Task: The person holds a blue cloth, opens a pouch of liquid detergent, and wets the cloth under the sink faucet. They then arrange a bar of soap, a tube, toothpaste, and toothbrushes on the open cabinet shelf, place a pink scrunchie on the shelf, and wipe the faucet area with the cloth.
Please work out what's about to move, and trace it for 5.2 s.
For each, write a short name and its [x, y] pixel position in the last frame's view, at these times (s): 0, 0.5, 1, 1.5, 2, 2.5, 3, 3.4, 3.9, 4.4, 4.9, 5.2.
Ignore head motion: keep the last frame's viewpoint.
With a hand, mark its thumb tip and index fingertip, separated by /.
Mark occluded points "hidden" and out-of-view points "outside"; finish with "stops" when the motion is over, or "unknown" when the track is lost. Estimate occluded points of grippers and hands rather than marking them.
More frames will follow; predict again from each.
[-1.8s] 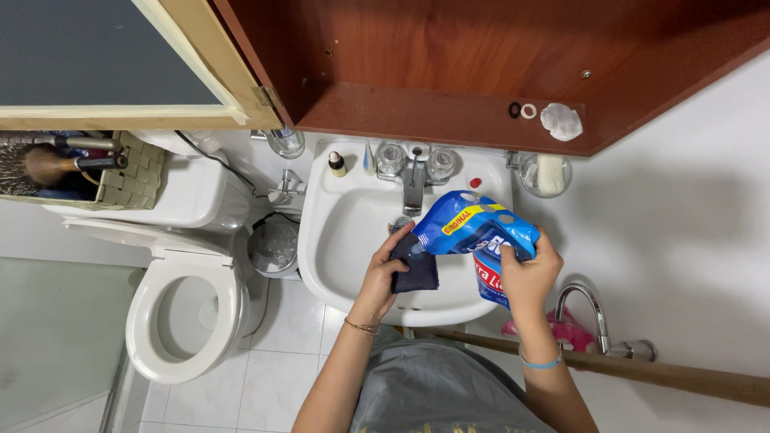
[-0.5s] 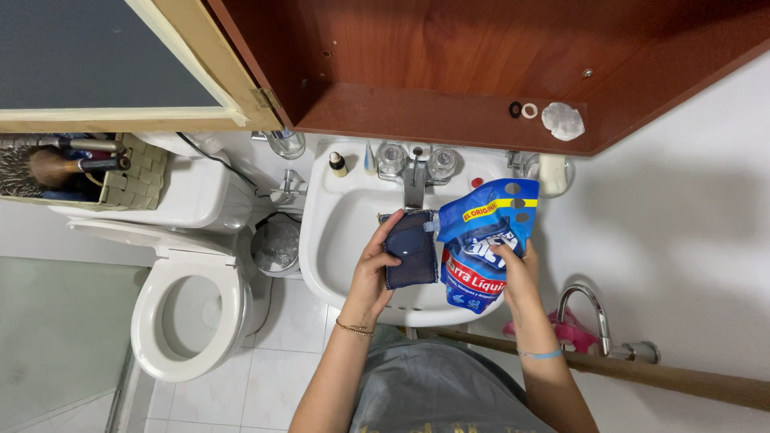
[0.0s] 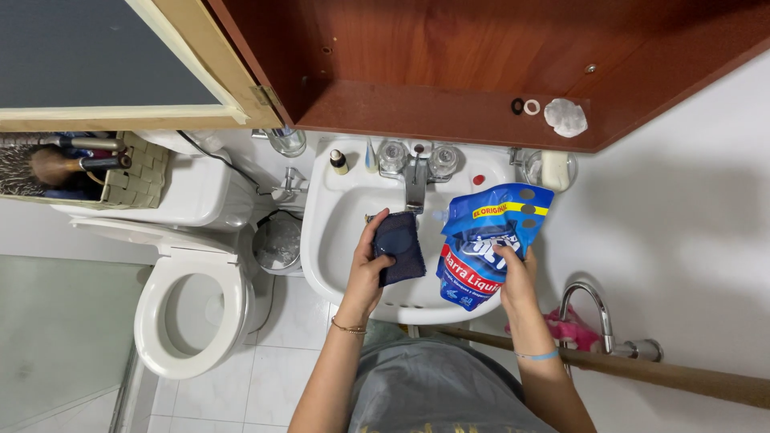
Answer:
dark blue sponge cloth: [399, 247] [393, 248] [361, 242] [365, 228] [399, 221] [454, 217] [488, 191] [501, 197] [491, 192] stops
blue detergent pouch: [487, 244] [489, 245] [482, 243] [488, 242] [519, 248] [536, 265] [549, 269] [550, 264] stops
small red screw cap: [479, 179] [479, 179] [479, 179] [479, 179] [479, 179] [479, 179] [479, 179] [479, 179] [479, 179] [479, 179] [477, 189] [476, 196]
left hand: [392, 266]/[388, 212] [383, 270]/[378, 211] [366, 265]/[326, 224] [367, 250]/[337, 216] [394, 243]/[378, 210] [447, 232]/[437, 203] [481, 202]/[473, 186] [492, 201]/[490, 185] [473, 191]/[466, 187] [472, 191]/[466, 189] [471, 186]/[481, 155] [467, 175]/[471, 167]
right hand: [498, 248]/[504, 233] [500, 249]/[507, 234] [493, 246]/[499, 232] [498, 246]/[505, 232] [529, 253]/[538, 241] [544, 271]/[555, 261] [560, 277]/[569, 267] [561, 271]/[568, 263] [561, 268]/[569, 260] [554, 266]/[563, 256] stops

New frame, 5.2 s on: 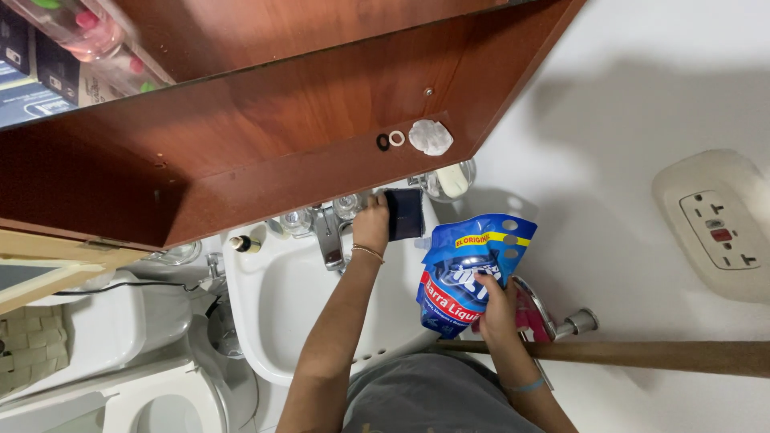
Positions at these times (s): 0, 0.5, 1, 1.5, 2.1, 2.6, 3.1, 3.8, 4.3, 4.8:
blue detergent pouch: [470, 272] [463, 276] [433, 294] [419, 306] [410, 320] [411, 325] [417, 331] [423, 368] outside outside
small red screw cap: [380, 235] [377, 255] [354, 315] [327, 348] [327, 355] hidden hidden outside outside outside
left hand: [378, 210]/[378, 201] [378, 265]/[373, 254] [361, 314]/[356, 303] [348, 337]/[322, 319] [339, 324]/[340, 332] [343, 338]/[338, 353] [347, 351]/[343, 359] [394, 401]/[396, 401] outside outside
right hand: [478, 275]/[484, 261] [473, 279]/[476, 263] [442, 299]/[443, 283] [426, 311]/[426, 296] [420, 318]/[419, 301] [422, 323]/[421, 306] [426, 329]/[427, 308] [449, 372]/[443, 348] [436, 430]/[433, 420] outside

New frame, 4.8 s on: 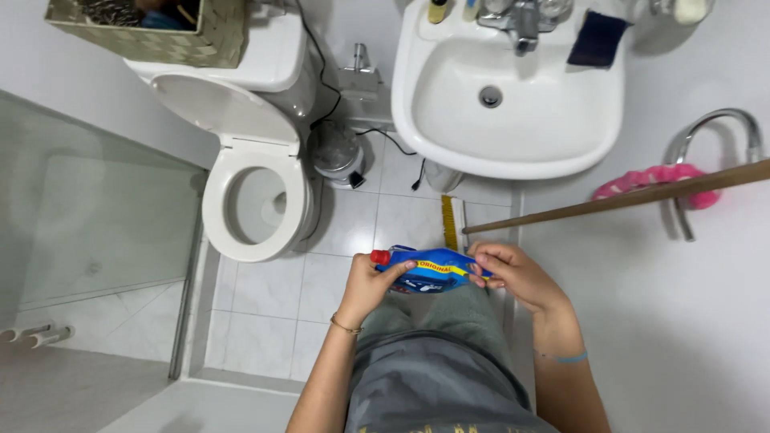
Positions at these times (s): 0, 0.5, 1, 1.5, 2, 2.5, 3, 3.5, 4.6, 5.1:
blue detergent pouch: [430, 268] [366, 286] [344, 256] [347, 242] [363, 244] stops
small red screw cap: [380, 256] [333, 286] [325, 260] [335, 252] [354, 254] stops
left hand: [411, 264]/[407, 267] [366, 287]/[360, 289] [352, 265]/[337, 261] [356, 255]/[346, 256] [368, 257]/[363, 258] [368, 272]/[358, 258] [330, 262]/[334, 255] [353, 275]/[365, 271] [484, 234]/[496, 235] [473, 112]/[482, 118]
right hand: [477, 254]/[477, 269] [406, 285]/[416, 299] [379, 261]/[383, 269] [378, 253]/[382, 251] [387, 255]/[390, 250] [394, 259]/[395, 247] [385, 252]/[383, 244] [436, 274]/[434, 271] [585, 231]/[575, 242] [548, 107]/[574, 108]

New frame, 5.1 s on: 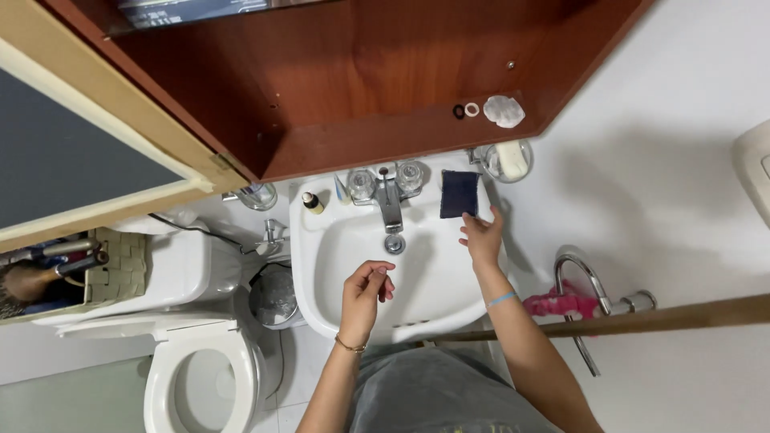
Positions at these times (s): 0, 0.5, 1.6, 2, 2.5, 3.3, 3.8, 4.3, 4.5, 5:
dropper bottle with yellow label: [313, 203] [313, 203] [313, 203] [313, 203] [313, 203] [310, 196] [316, 210] [339, 236] [348, 239] [356, 242]
left hand: [381, 269]/[394, 270] [385, 248]/[397, 248] [343, 297]/[337, 299] [346, 308]/[343, 300] [342, 312]/[343, 298] [290, 284]/[291, 277] [293, 264]/[267, 241] [332, 247]/[316, 226] [342, 251]/[328, 229] [351, 252]/[338, 228]
right hand: [464, 216]/[490, 207] [457, 196]/[465, 184] [379, 266]/[400, 269] [385, 268]/[387, 263] [380, 288]/[364, 248] [299, 209]/[296, 172] [303, 219]/[302, 190] [344, 220]/[336, 210] [355, 222]/[344, 216] [356, 227]/[365, 218]

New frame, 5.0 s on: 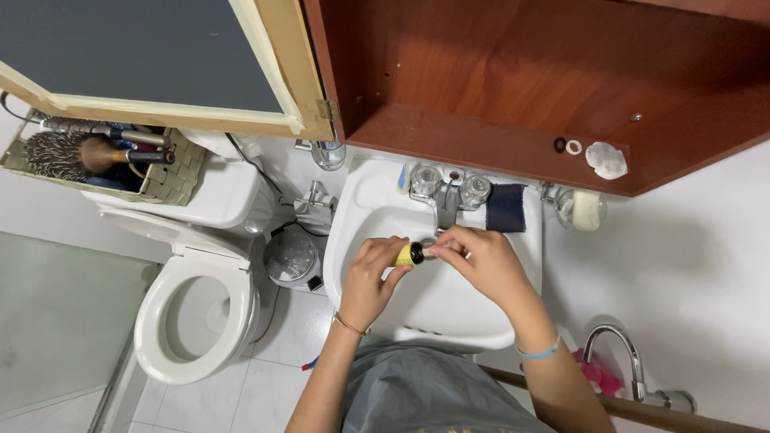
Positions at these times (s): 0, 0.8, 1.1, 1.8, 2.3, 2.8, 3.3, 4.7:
dropper bottle with yellow label: [413, 254] [429, 251] [408, 193] [401, 101] stops
white bar of soap: [586, 209] [586, 209] [586, 209] [586, 209] [586, 209] [586, 209] [586, 209] [506, 207]
left hand: [412, 269]/[409, 241] [419, 261]/[416, 239] [412, 207]/[392, 181] [410, 113]/[390, 89] [427, 163]/[414, 137] [467, 228]/[470, 219] [505, 227]/[509, 215] [467, 188]/[476, 176]
right hand: [431, 249]/[441, 241] [442, 227]/[445, 219] [438, 228]/[445, 209] [475, 213]/[473, 214] [507, 229]/[504, 231] [581, 212]/[586, 192] [594, 213]/[603, 209] [503, 228]/[527, 201]

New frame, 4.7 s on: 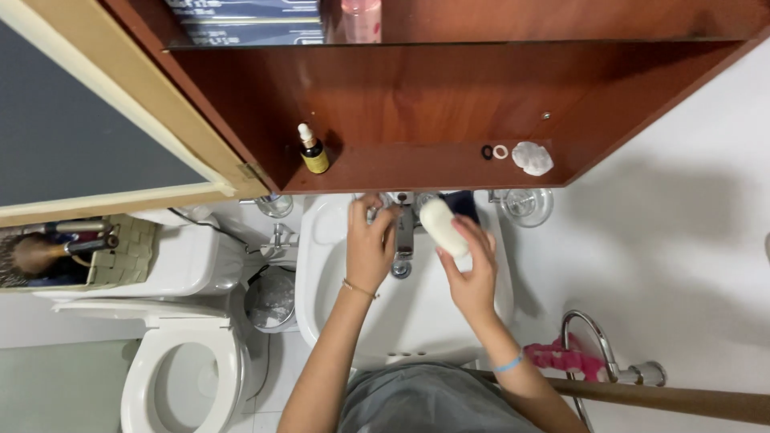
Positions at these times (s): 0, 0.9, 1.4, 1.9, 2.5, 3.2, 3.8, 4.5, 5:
white bar of soap: [443, 227] [424, 160] [423, 166] [388, 153] [380, 158] [386, 156] stops
light blue and white tube: [353, 207] [353, 207] [353, 207] [353, 207] [353, 207] [355, 206] [359, 209] [392, 213] [463, 147]
small translucent soap rest: [374, 213] [376, 165] [372, 164] [381, 168] hidden hidden hidden hidden hidden
left hand: [393, 222]/[397, 211] [379, 183]/[370, 140] [392, 193]/[396, 152] [383, 183]/[370, 173] [342, 226]/[336, 224] [368, 223]/[365, 196] [366, 219]/[355, 199] [378, 223]/[376, 216] [370, 227]/[369, 218]
right hand: [440, 250]/[453, 222] [451, 157]/[429, 146] [445, 165]/[430, 153] [393, 170]/[394, 142] [394, 171]/[378, 157] [402, 220]/[409, 200] [395, 243]/[399, 225] [393, 243]/[398, 220] [439, 171]/[464, 160]

